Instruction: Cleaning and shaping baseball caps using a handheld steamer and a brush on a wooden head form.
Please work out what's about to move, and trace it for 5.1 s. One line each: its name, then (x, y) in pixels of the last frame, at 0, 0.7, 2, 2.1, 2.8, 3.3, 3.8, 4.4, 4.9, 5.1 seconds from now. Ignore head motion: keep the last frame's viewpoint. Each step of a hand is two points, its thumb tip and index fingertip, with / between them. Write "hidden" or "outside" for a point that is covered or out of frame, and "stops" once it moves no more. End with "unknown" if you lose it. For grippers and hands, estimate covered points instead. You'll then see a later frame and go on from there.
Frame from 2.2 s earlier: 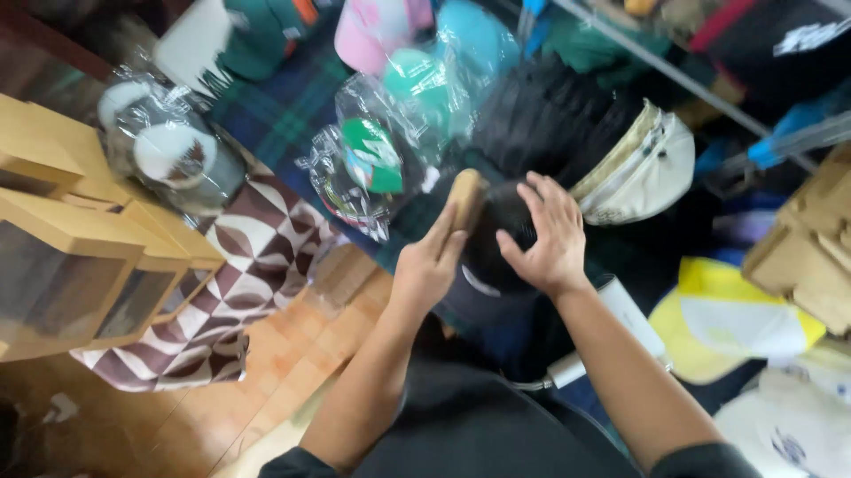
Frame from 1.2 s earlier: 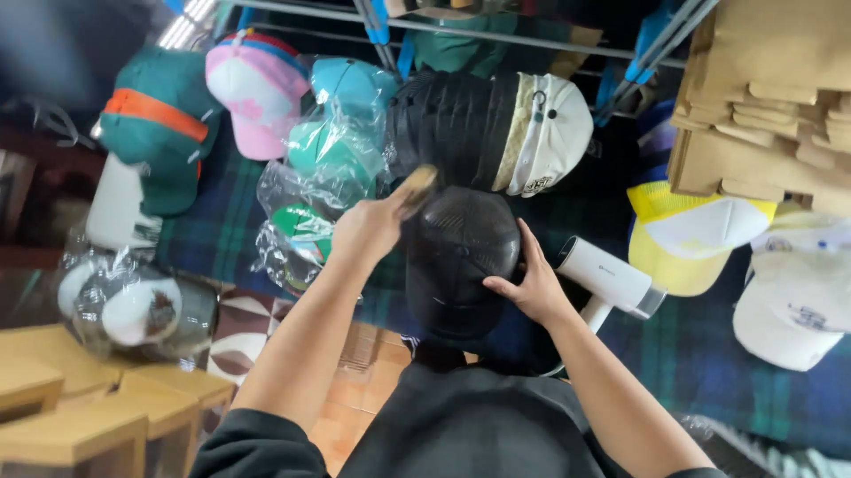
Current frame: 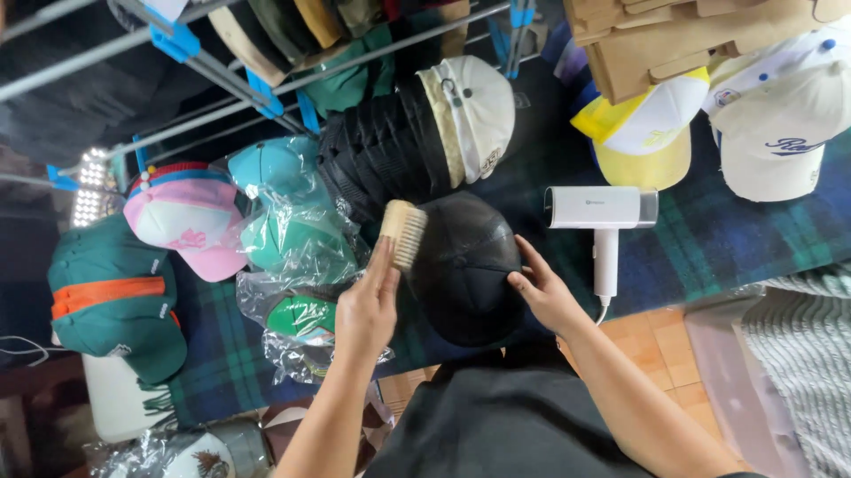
wooden-handled brush: (398, 242) (484, 193) (432, 326) (418, 324) (395, 254) (503, 229) (528, 278) (536, 254) (549, 241) (539, 238)
white handheld steamer: (602, 216) (602, 216) (602, 216) (602, 216) (602, 216) (602, 216) (602, 216) (605, 209) (617, 203) (619, 207)
left hand: (392, 277)/(388, 244) (491, 189)/(478, 196) (401, 344)/(419, 340) (393, 347)/(403, 342) (390, 282)/(380, 255) (497, 260)/(496, 254) (530, 294)/(529, 295) (545, 271)/(545, 276) (577, 296)/(563, 271) (502, 311)/(512, 301)
right hand: (513, 274)/(519, 237) (503, 324)/(497, 308) (515, 314)/(509, 308) (518, 315)/(512, 309) (519, 310)/(521, 295) (507, 309)/(503, 297) (578, 262)/(568, 254) (605, 247)/(597, 232) (610, 244)/(603, 231) (585, 250)/(571, 232)

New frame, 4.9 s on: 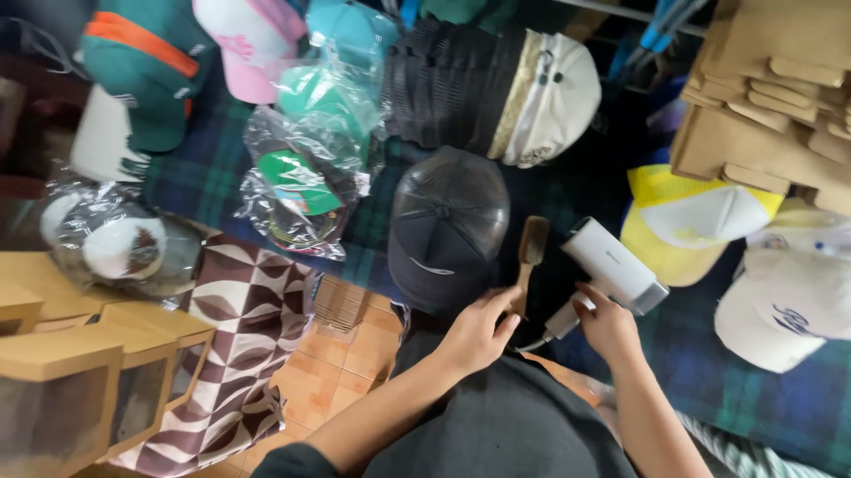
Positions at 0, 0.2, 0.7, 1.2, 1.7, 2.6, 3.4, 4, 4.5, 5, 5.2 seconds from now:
wooden-handled brush: (529, 259) (512, 246) stops
black mesh trucker cap: (448, 228) (448, 228) (452, 219) (456, 231) (468, 236) (472, 246) (473, 247) (459, 235) (451, 228) stops
left hand: (517, 315)/(520, 289) (445, 279)/(459, 277) (436, 191)/(443, 168) (393, 193)/(411, 169) (392, 203)/(407, 182) (389, 229)/(414, 237) (398, 228)/(419, 254) (395, 218)/(401, 194) (432, 188)/(441, 166) stops
right hand: (578, 300)/(582, 286) (552, 287)/(553, 265) (471, 206)/(483, 173) (508, 218)/(510, 193) (525, 245)/(522, 230) (507, 283)/(499, 269) (502, 280)/(503, 271) (504, 256)/(522, 228) (474, 204)/(487, 173) (459, 200)/(468, 168) (458, 201)/(469, 170)

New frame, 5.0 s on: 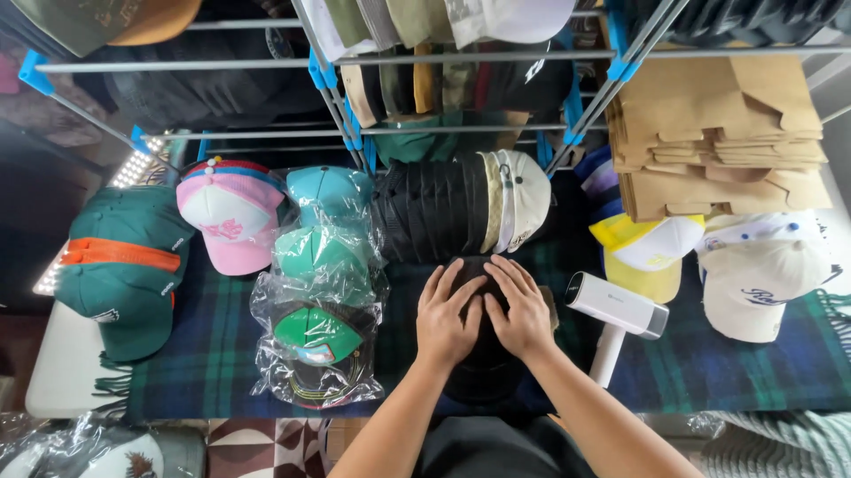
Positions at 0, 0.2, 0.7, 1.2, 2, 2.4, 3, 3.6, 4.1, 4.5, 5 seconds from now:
black mesh trucker cap: (483, 323) (481, 323) (479, 324) (480, 324) (492, 433) (485, 379) (483, 356) (484, 357) (562, 380) (643, 395) outside
left hand: (475, 295)/(481, 280) (469, 294)/(471, 276) (419, 302)/(427, 281) (432, 329)/(422, 298) (434, 432)/(433, 426) (429, 358)/(430, 360) (428, 326)/(429, 326) (422, 334)/(424, 327) (504, 330)/(523, 348) (612, 326)/(629, 345) (670, 439)/(700, 469)
right hand: (488, 295)/(489, 266) (487, 296)/(488, 267) (531, 291)/(515, 272) (533, 326)/(535, 292) (553, 415)/(548, 418) (547, 346)/(543, 341) (537, 315)/(535, 314) (540, 324)/(538, 324) (601, 370)/(599, 356) (718, 421)/(693, 394) outside

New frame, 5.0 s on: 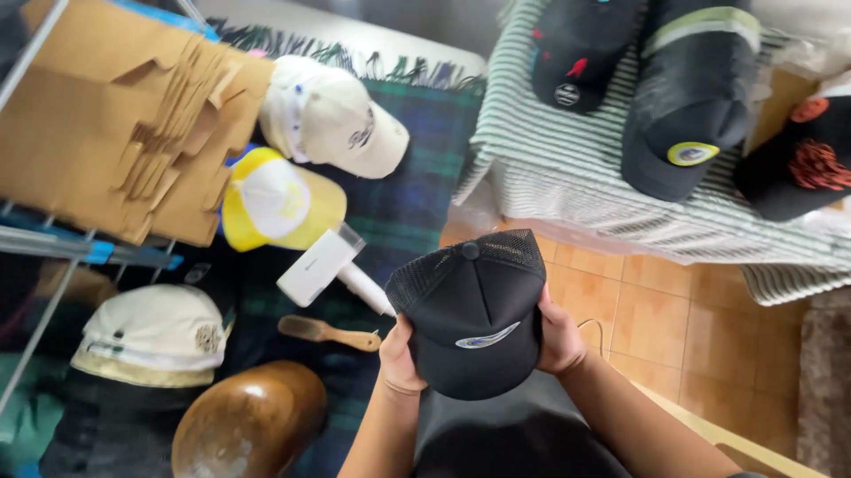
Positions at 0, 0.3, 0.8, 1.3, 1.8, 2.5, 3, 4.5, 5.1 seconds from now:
black mesh trucker cap: (469, 313) (572, 252) (672, 187) (670, 169) (657, 183) (643, 196) (500, 171) (437, 55) (442, 76)
stack of black mesh caps: (685, 122) (685, 122) (685, 122) (685, 122) (664, 124) (649, 132) (472, 107) (384, 39) (388, 54)
left hand: (404, 312)/(436, 297) (520, 271)/(523, 258) (637, 179)/(621, 169) (625, 166)/(611, 150) (636, 158)/(613, 134) (595, 190)/(583, 150) (460, 187)/(433, 147) (417, 96)/(383, 96) (412, 111)/(385, 118)
right hand: (545, 277)/(504, 280) (637, 247)/(600, 241) (687, 219)/(699, 200) (695, 200)/(711, 181) (697, 202)/(687, 197) (703, 199)/(686, 196) (541, 144)/(538, 117) (410, 7)/(403, 22) (446, 26)/(435, 25)

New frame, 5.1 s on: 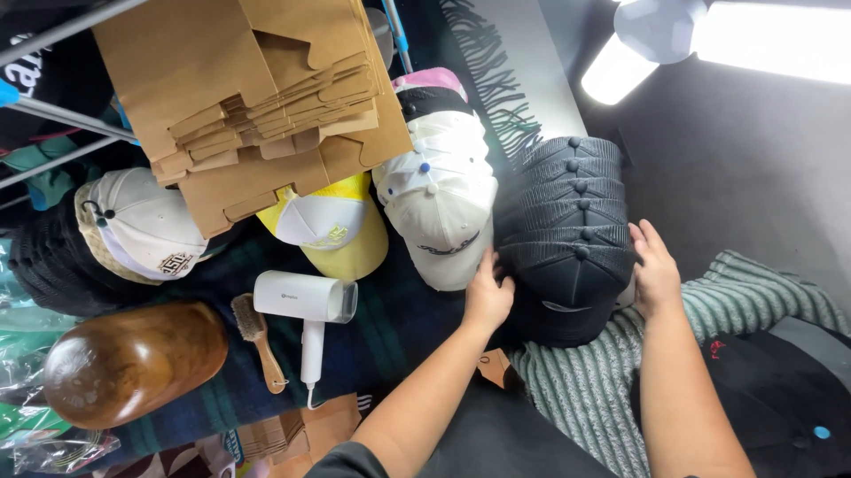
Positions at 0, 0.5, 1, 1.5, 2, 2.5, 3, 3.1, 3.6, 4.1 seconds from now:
left hand: (509, 279)/(489, 247) (513, 278)/(498, 246) (512, 297)/(495, 267) (294, 403)/(302, 375) outside/(53, 471) (22, 460)/(19, 433) (104, 429)/(32, 412) (98, 427)/(34, 412) outside outside
right hand: (645, 241)/(642, 220) (630, 236)/(619, 218) (660, 264)/(655, 243) (410, 358)/(399, 346) (222, 418)/(225, 407) (135, 426)/(143, 381) (234, 372)/(204, 338) (250, 369)/(221, 336) (202, 398)/(186, 363) (18, 430)/(36, 413)

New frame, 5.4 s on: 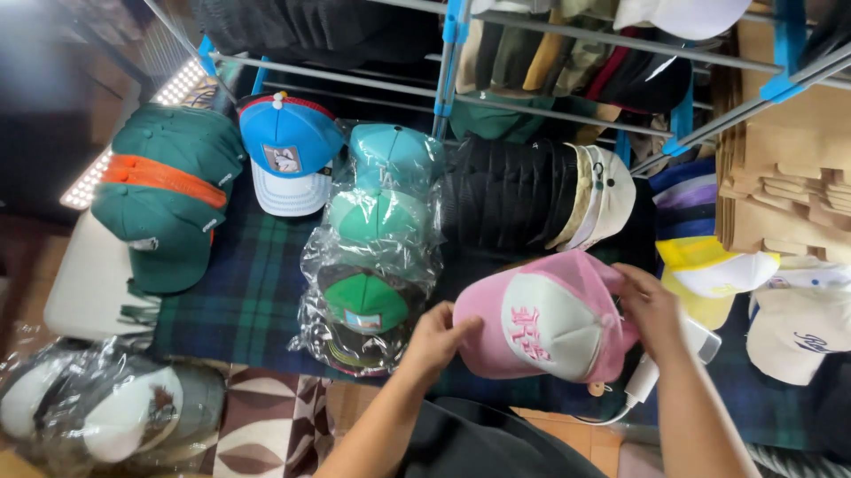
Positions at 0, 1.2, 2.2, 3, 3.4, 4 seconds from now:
wooden-handled brush: (597, 386) (597, 386) (593, 329) (635, 379) (580, 310) (527, 351)
pink and white trucker cap: (543, 319) (558, 326) (567, 329) (547, 330) (550, 334) (545, 328)
left hand: (478, 320)/(467, 322) (536, 360)/(485, 331) (533, 272)/(523, 255) (508, 303)/(503, 279) (514, 302)/(497, 271) (487, 338)/(484, 309)
right hand: (621, 286)/(616, 267) (582, 275)/(564, 251) (573, 365)/(589, 340) (610, 414)/(610, 405) (579, 349)/(580, 324) (552, 360)/(530, 345)

